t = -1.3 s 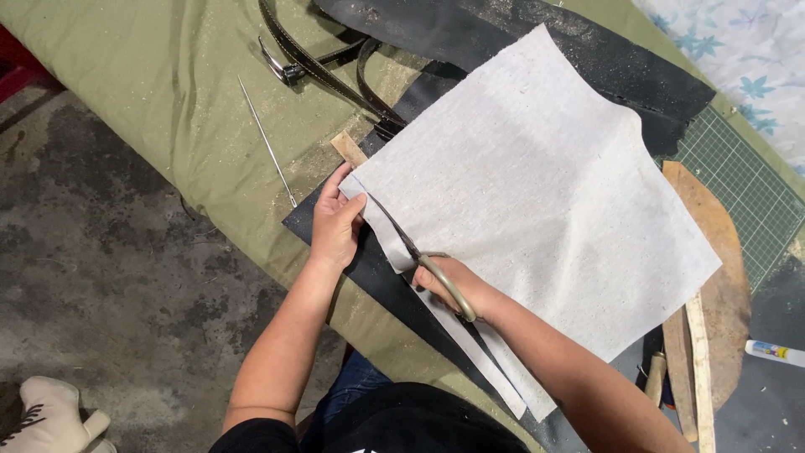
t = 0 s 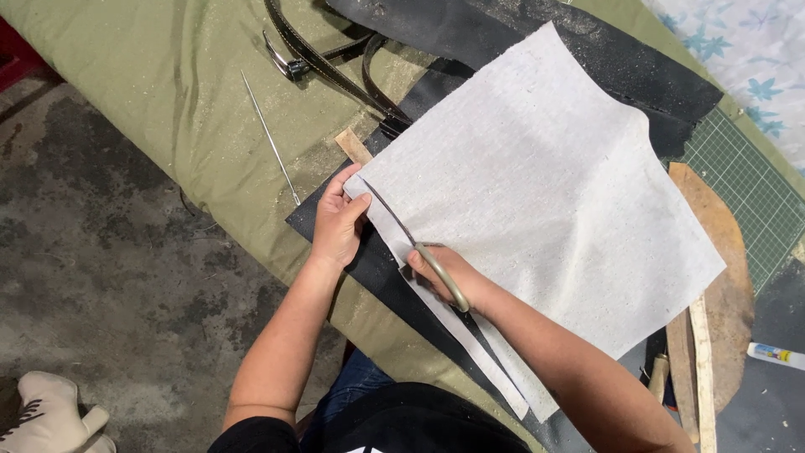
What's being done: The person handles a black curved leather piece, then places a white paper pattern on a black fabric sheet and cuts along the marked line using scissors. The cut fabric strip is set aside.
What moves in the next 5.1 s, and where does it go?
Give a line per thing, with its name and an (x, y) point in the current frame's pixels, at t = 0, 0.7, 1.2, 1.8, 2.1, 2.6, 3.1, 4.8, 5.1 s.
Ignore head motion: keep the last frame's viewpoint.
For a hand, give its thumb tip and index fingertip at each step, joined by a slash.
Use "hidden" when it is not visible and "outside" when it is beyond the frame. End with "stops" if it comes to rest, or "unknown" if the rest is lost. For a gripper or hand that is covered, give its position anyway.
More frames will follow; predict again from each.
large metal scissors: (418, 249) (411, 237) (412, 238) (414, 241) (426, 234) (431, 249) (546, 378) (626, 449) (626, 449)
long black strip with white backing: (435, 306) (436, 304) (436, 303) (435, 302) (428, 293) (428, 298) (402, 265) (600, 300) (555, 240)
left hand: (368, 198)/(354, 168) (370, 201)/(354, 165) (370, 202)/(354, 165) (370, 202)/(352, 163) (368, 199)/(348, 160) (362, 201)/(339, 158) (349, 195)/(335, 159) unknown
right hand: (409, 247)/(417, 281) (402, 234)/(408, 261) (404, 232)/(411, 265) (397, 245)/(399, 259) (421, 242)/(418, 268) (424, 270)/(423, 286) (529, 417)/(533, 374) (690, 431)/(677, 408) (732, 424)/(721, 399)

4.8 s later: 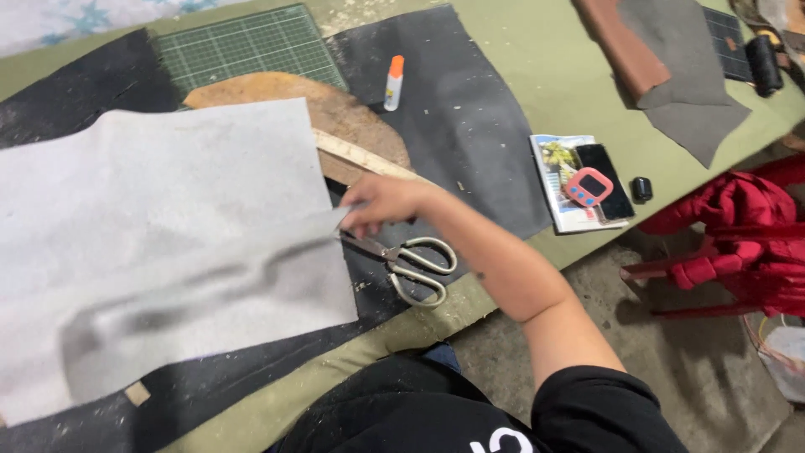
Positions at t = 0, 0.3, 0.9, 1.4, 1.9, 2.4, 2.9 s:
large white-backed fabric sheet: (163, 245) (163, 245) (163, 245) (148, 235) stops
long black strip with white backing: (170, 268) (164, 251) (197, 302) (203, 303) (185, 309) stops
long cream template strip: (361, 157) (361, 157) (361, 157) (361, 157) (361, 157) (378, 155) (370, 220)
right hand: (346, 225)/(336, 221) (372, 180)/(349, 181) (340, 236)/(331, 214) (299, 313)/(307, 258) (371, 223)/(366, 231) (434, 202)/(441, 185) (376, 291)/(372, 284)

